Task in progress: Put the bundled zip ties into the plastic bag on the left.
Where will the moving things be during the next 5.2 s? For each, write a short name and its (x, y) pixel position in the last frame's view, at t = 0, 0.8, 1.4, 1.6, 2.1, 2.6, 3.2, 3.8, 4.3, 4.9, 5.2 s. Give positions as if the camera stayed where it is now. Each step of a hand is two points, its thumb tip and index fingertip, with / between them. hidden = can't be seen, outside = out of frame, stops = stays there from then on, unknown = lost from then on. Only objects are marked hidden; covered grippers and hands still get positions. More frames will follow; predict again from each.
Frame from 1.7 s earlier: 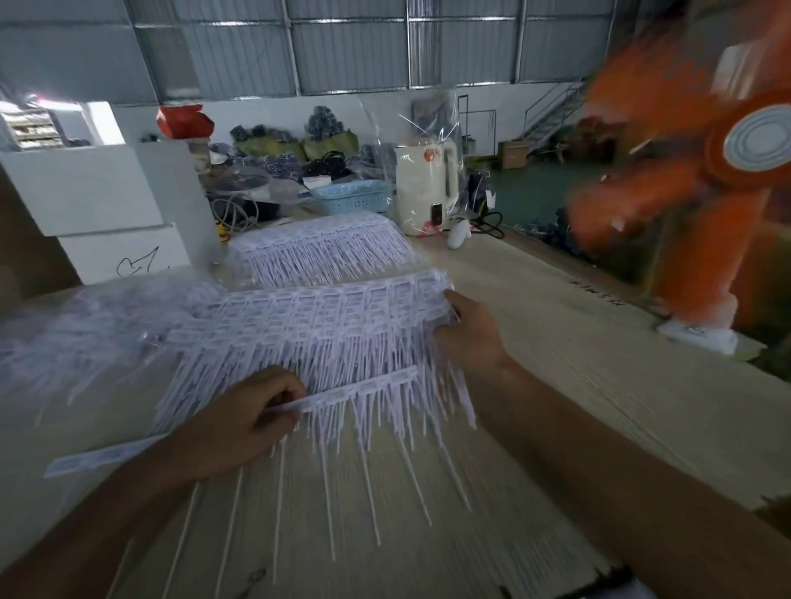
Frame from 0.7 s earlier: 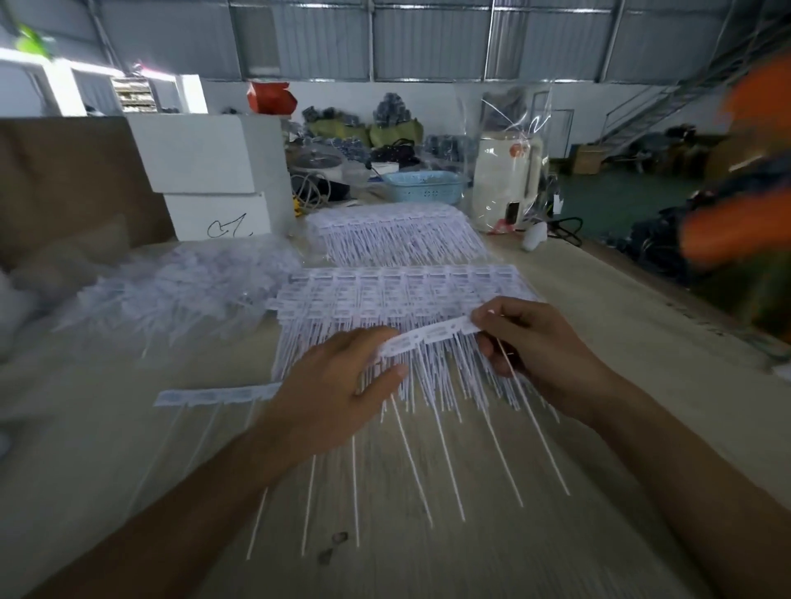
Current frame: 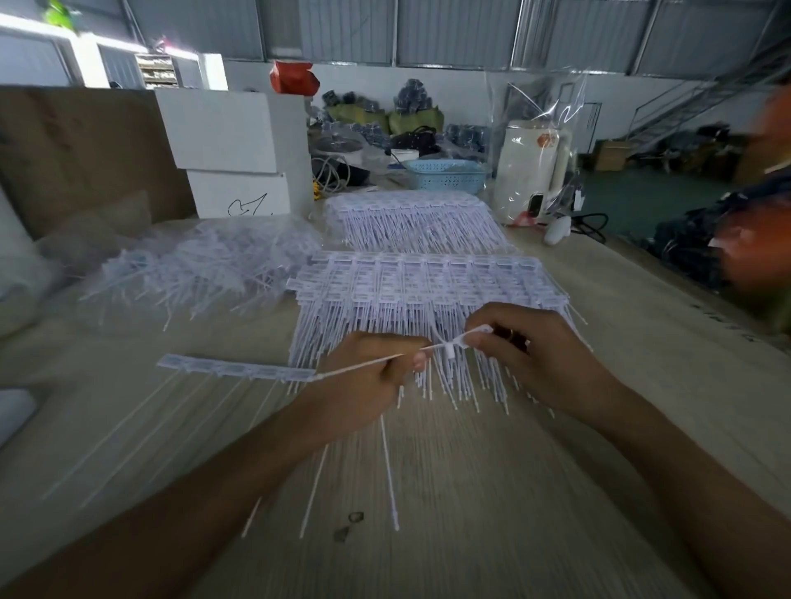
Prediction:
strip of white zip ties: (340, 373) (316, 367) (334, 363) (333, 363) (334, 368) (341, 375) (321, 364) (349, 342) (340, 361) (354, 361) (350, 366)
bunch of loose white zip ties: hidden hidden hidden hidden hidden hidden (481, 315) (482, 320) (464, 326) (461, 328) (468, 321)
left hand: (419, 340)/(418, 357) (413, 354)/(423, 333) (414, 344)/(412, 346) (412, 345)/(413, 351) (419, 342)/(413, 360) (437, 359)/(438, 351) (421, 339)/(428, 323) (425, 346)/(441, 296) (409, 353)/(407, 342) (410, 347)/(405, 364) (417, 353)/(419, 351)
right hand: (468, 334)/(468, 346) (456, 317)/(443, 362) (448, 336)/(443, 358) (448, 339)/(436, 351) (446, 341)/(432, 350) (468, 319)/(446, 301) (478, 311)/(471, 335) (449, 327)/(467, 350) (443, 334)/(459, 361) (443, 348)/(455, 359) (451, 326)/(462, 360)

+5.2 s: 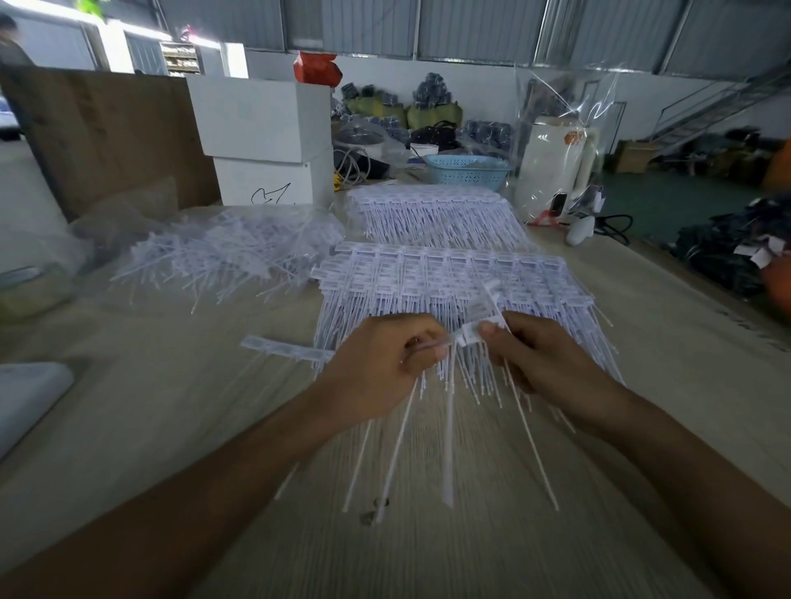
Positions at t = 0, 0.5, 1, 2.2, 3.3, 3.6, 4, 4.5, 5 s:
strip of white zip ties: (377, 354) (359, 357) (356, 354) (387, 348) (397, 351) (401, 354) (401, 354) (386, 356) (411, 332)
bunch of loose white zip ties: (497, 315) (530, 339) (490, 351) (508, 340) (499, 331) (499, 329) (500, 321) (507, 333) (499, 333)
left hand: (444, 345)/(445, 343) (457, 348)/(451, 334) (460, 349)/(448, 337) (448, 339)/(454, 324) (443, 345)/(442, 332) (441, 331)/(441, 344) (448, 338)/(456, 332) (462, 350)/(460, 322) (445, 336)/(452, 305)
right hand: (479, 319)/(489, 354) (511, 301)/(508, 320) (461, 321)/(466, 373) (481, 314)/(486, 352) (469, 313)/(477, 354) (469, 320)/(481, 355) (475, 313)/(488, 358) (485, 311)/(494, 349) (475, 311)/(485, 347)

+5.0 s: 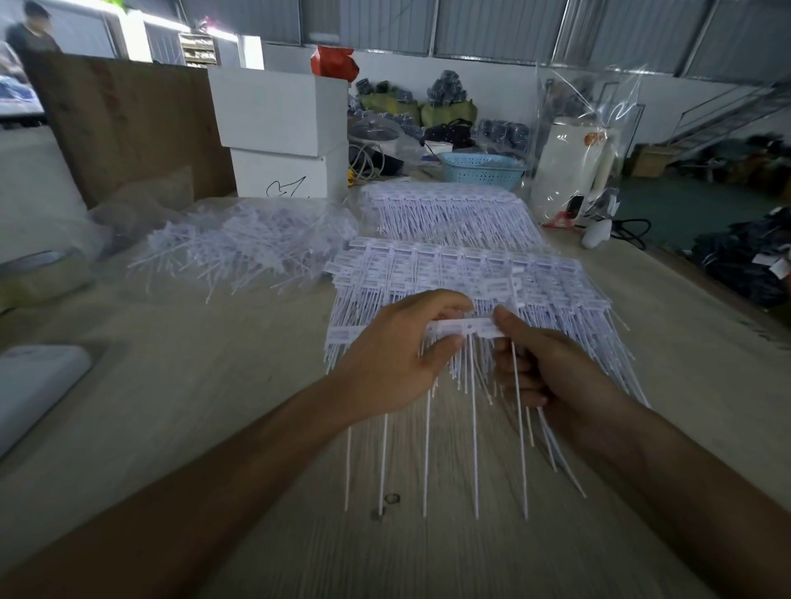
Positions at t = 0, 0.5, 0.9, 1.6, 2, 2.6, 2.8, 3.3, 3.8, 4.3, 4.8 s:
strip of white zip ties: (426, 330) (428, 336) (426, 338) (427, 340) (433, 341) (447, 334) (449, 336) (444, 359) (446, 343) (454, 326) (456, 336)
bunch of loose white zip ties: (517, 333) (513, 324) (509, 323) (516, 328) (501, 349) (515, 325) (516, 324) (528, 336) (501, 351) (515, 337) (511, 325)
left hand: (461, 335)/(469, 303) (455, 330)/(459, 328) (452, 328)/(461, 335) (478, 348)/(467, 328) (475, 348)/(468, 334) (452, 329)/(462, 317) (448, 328)/(460, 323) (454, 346)/(468, 337) (463, 347)/(461, 329) (446, 331)/(460, 303) (452, 327)/(455, 339)
right hand: (493, 310)/(501, 348) (485, 313)/(500, 359) (481, 323)/(483, 358) (492, 308)/(515, 361) (468, 327)/(502, 371) (490, 316)/(513, 356) (488, 319)/(504, 356) (509, 301)/(503, 347) (483, 310)/(481, 360) (493, 315)/(511, 348) (487, 328)/(501, 357)

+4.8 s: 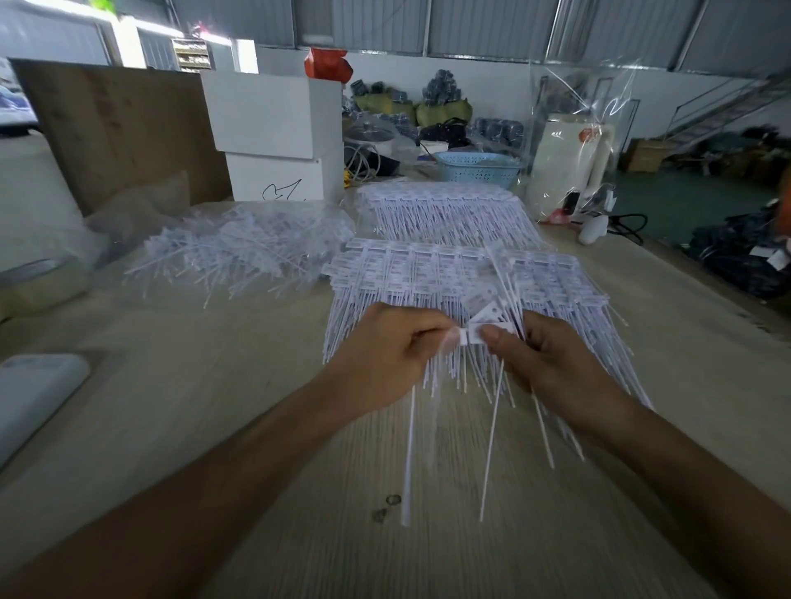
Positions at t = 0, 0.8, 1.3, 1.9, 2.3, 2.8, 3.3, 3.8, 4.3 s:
strip of white zip ties: (455, 336) (446, 359) (460, 344) (457, 334) (454, 331) (465, 329) hidden hidden hidden
bunch of loose white zip ties: (509, 324) (527, 324) (498, 340) (503, 330) (501, 331) (500, 345) (488, 357) (375, 342) (283, 319)
clear plastic bag of zip ties: (239, 247) (239, 247) (239, 247) (239, 247) (239, 247) (239, 247) (239, 247) (245, 243) (214, 242)
left hand: (450, 327)/(453, 339) (454, 349)/(470, 356) (475, 352)/(487, 304) (448, 328)/(446, 327) (445, 328)/(445, 361) (441, 341)/(459, 307) (443, 342)/(469, 289) (225, 278)/(201, 240) (259, 299)/(243, 264)
right hand: (485, 327)/(499, 355) (512, 314)/(528, 338) (469, 330)/(498, 362) (486, 326)/(479, 357) (483, 327)/(487, 356) (483, 322)/(469, 359) (469, 345)/(473, 373) (367, 346)/(393, 362) (269, 315)/(286, 321)

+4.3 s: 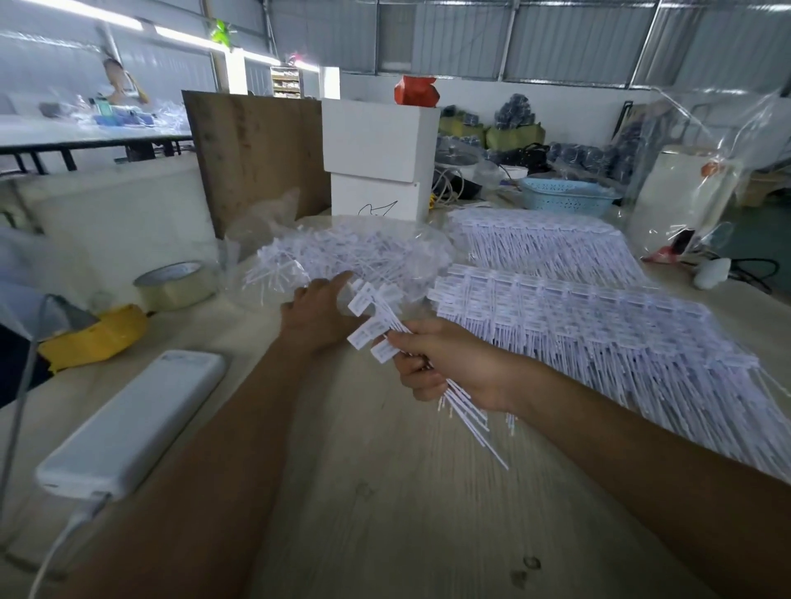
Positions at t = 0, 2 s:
clear plastic bag of zip ties: (336, 259) (325, 247)
left hand: (363, 316)/(349, 280) (336, 268)/(339, 270)
right hand: (390, 337)/(411, 347) (357, 247)/(363, 246)

